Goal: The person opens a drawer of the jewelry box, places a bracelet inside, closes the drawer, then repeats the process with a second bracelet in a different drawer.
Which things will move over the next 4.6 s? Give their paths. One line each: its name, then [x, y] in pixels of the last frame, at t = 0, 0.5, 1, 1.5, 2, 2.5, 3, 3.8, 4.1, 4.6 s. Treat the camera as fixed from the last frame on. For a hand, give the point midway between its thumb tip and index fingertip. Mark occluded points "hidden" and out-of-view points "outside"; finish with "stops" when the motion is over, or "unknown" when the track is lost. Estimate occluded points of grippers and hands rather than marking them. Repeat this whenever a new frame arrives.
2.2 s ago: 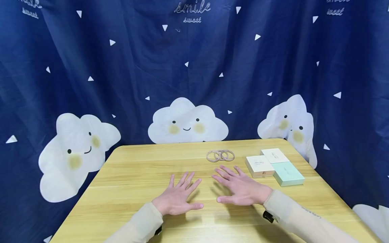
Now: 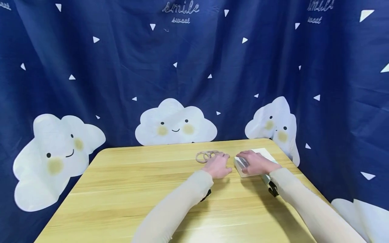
cream jewelry box with pink drawer: [246, 167] [246, 166] [247, 166] [248, 166] [248, 166] [248, 166] [248, 167] [243, 168] [239, 167] [230, 168]
left hand: [230, 163] [237, 164] [240, 166] [241, 166] [241, 166] [241, 167] [241, 168] [236, 168] [233, 166] [223, 166]
right hand: [240, 163] [245, 164] [245, 165] [246, 166] [246, 167] [246, 166] [246, 165] [242, 165] [238, 164] [228, 165]

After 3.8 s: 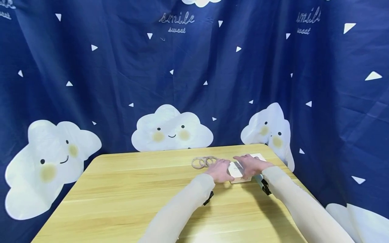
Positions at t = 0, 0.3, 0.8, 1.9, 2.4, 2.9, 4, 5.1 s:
cream jewelry box with pink drawer: [238, 172] [234, 171] [225, 172] [194, 179] [188, 182] [182, 183] [176, 182] [174, 182]
left hand: [232, 173] [228, 171] [219, 171] [188, 179] [182, 182] [176, 183] [170, 183] [168, 189]
right hand: [237, 169] [234, 169] [224, 169] [192, 176] [186, 179] [182, 180] [176, 180] [178, 176]

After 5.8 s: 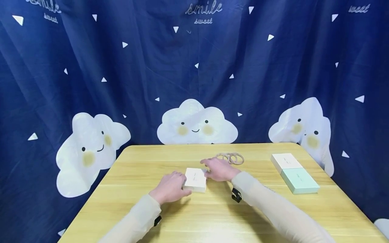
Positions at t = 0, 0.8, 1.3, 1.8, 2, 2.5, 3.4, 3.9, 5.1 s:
left hand: [186, 189] [188, 176] [193, 164] stops
right hand: [201, 170] [201, 170] [204, 169] [210, 171] [211, 172] [209, 174] [203, 179] [204, 179] [208, 180]

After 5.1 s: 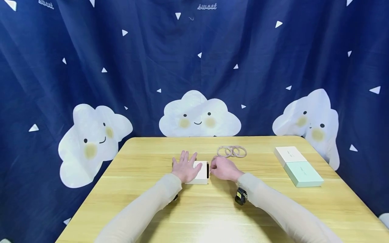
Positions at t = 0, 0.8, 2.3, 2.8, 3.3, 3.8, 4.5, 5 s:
right hand: [210, 174] [214, 174] [222, 172] [229, 162] [232, 158] [234, 153] stops

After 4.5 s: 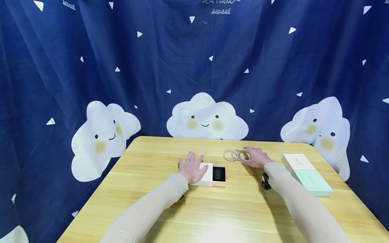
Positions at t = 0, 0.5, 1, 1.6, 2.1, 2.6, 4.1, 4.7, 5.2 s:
pale pink bangle bracelet: [244, 156] [244, 156] [244, 156] [245, 155] [242, 155] [233, 159] [219, 171] stops
right hand: [242, 155] [242, 154] [242, 154] [243, 153] [239, 154] [230, 159] [216, 171] [212, 171] [212, 173]

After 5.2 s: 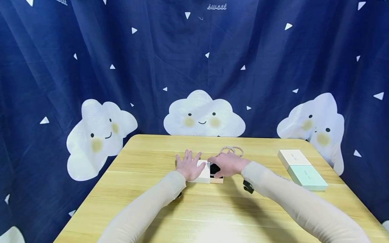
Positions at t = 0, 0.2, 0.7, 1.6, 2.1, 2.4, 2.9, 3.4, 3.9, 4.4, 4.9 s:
right hand: [210, 170] [210, 170] [213, 168] [219, 169] [220, 170] [219, 170] [218, 170] [218, 170] [217, 169] stops

